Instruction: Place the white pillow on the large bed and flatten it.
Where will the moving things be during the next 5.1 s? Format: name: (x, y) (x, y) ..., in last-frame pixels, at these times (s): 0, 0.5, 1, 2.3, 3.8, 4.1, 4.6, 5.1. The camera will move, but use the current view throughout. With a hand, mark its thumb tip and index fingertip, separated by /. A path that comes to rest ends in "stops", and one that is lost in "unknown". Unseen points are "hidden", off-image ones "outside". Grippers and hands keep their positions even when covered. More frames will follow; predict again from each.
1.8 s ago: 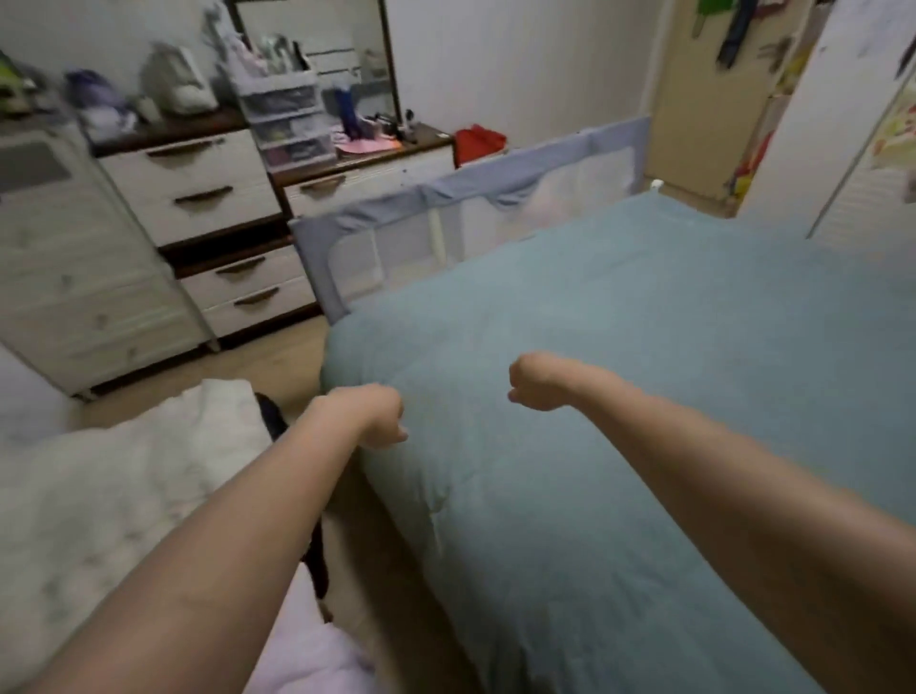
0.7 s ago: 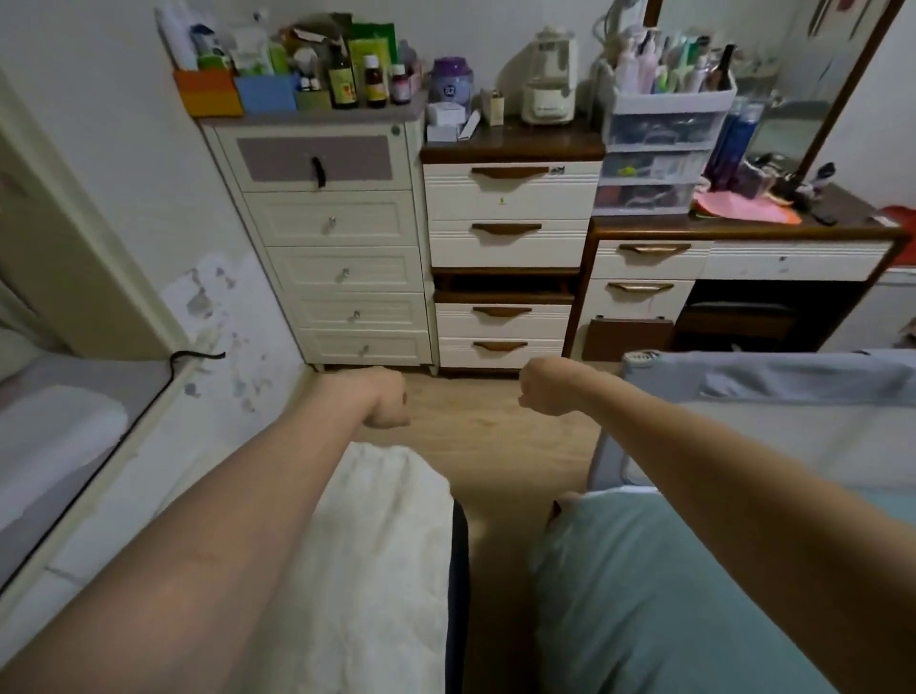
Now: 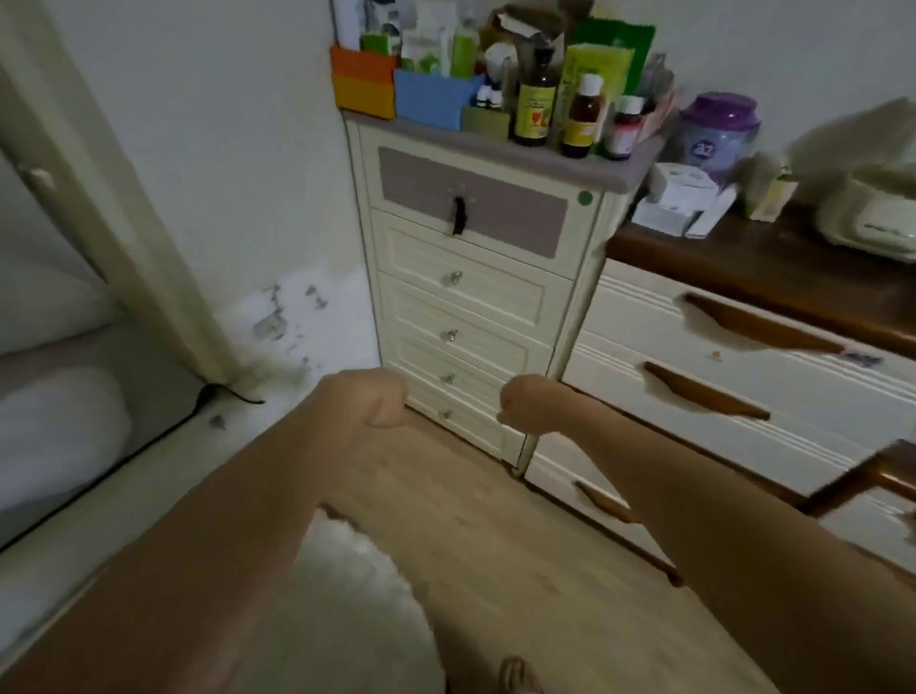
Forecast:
white quilted pillow: (54, 432) (54, 432) (54, 432) outside (3, 468) outside outside outside
left hand: (405, 414)/(398, 406) (277, 372)/(262, 385) (78, 410)/(67, 417) (52, 432)/(27, 439) outside outside outside outside
right hand: (498, 410)/(506, 404) (367, 339)/(371, 340) (155, 355)/(143, 357) (96, 418)/(66, 418) outside outside outside outside

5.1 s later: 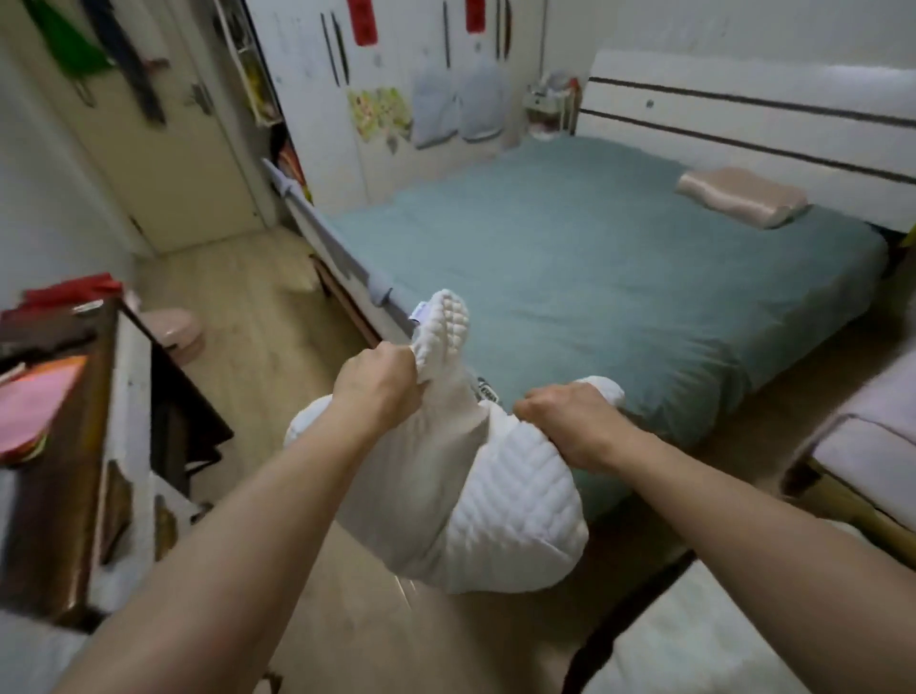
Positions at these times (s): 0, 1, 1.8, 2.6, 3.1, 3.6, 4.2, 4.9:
white quilted pillow: (455, 472) (197, 224) (175, 147) (212, 119) (271, 108) (353, 110) (443, 101) (532, 84)
left hand: (421, 379)/(402, 374) (183, 208)/(174, 211) (163, 136)/(152, 137) (208, 102)/(201, 103) (270, 83)/(268, 84) (352, 78)/(354, 80) (444, 67)/(446, 71) (535, 50)/(536, 58)
right hand: (530, 424)/(527, 421) (240, 217)/(245, 217) (206, 144)/(209, 146) (234, 116)/(235, 117) (282, 94)/(283, 96) (352, 87)/(352, 89) (444, 80)/(448, 81) (531, 52)/(538, 60)

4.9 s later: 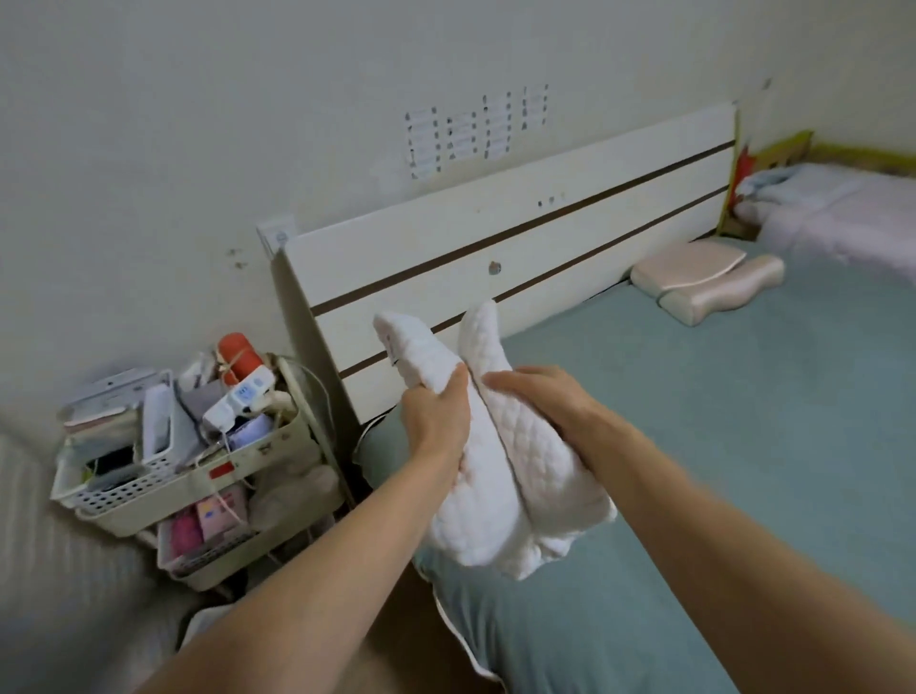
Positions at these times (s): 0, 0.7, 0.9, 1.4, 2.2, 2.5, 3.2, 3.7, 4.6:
white quilted pillow: (494, 455) (521, 337) (530, 338) (520, 360) (548, 382) (536, 374) (522, 367) (515, 338) hidden
left hand: (461, 362)/(451, 383) (494, 295)/(495, 307) (504, 315)/(506, 328) (495, 356)/(477, 343) (558, 326)/(547, 327) (542, 352)/(539, 337) (480, 381)/(462, 380) (499, 394)/(507, 396) (798, 561)/(831, 557)
right hand: (485, 382)/(500, 379) (533, 308)/(529, 304) (552, 299)/(547, 297) (565, 321)/(564, 314) (599, 347)/(611, 348) (561, 361)/(577, 351) (521, 408)/(542, 415) (545, 424)/(553, 429) outside

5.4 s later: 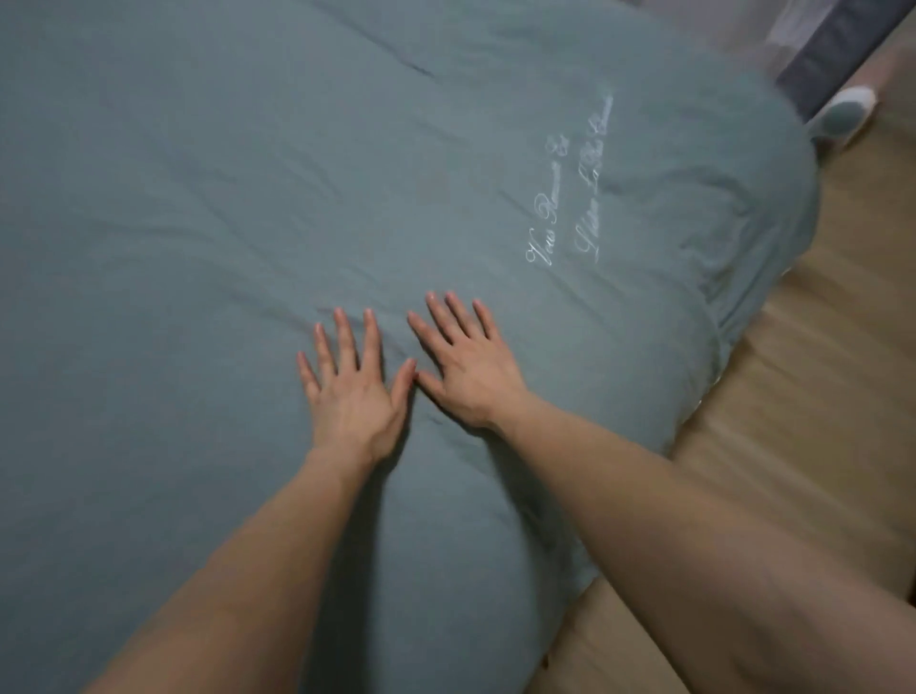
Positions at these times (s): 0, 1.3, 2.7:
left hand: (414, 364)/(370, 315) (761, 134)/(773, 91) (590, 106)/(556, 81)
right hand: (418, 366)/(418, 310) (780, 152)/(801, 130) (660, 66)/(668, 43)

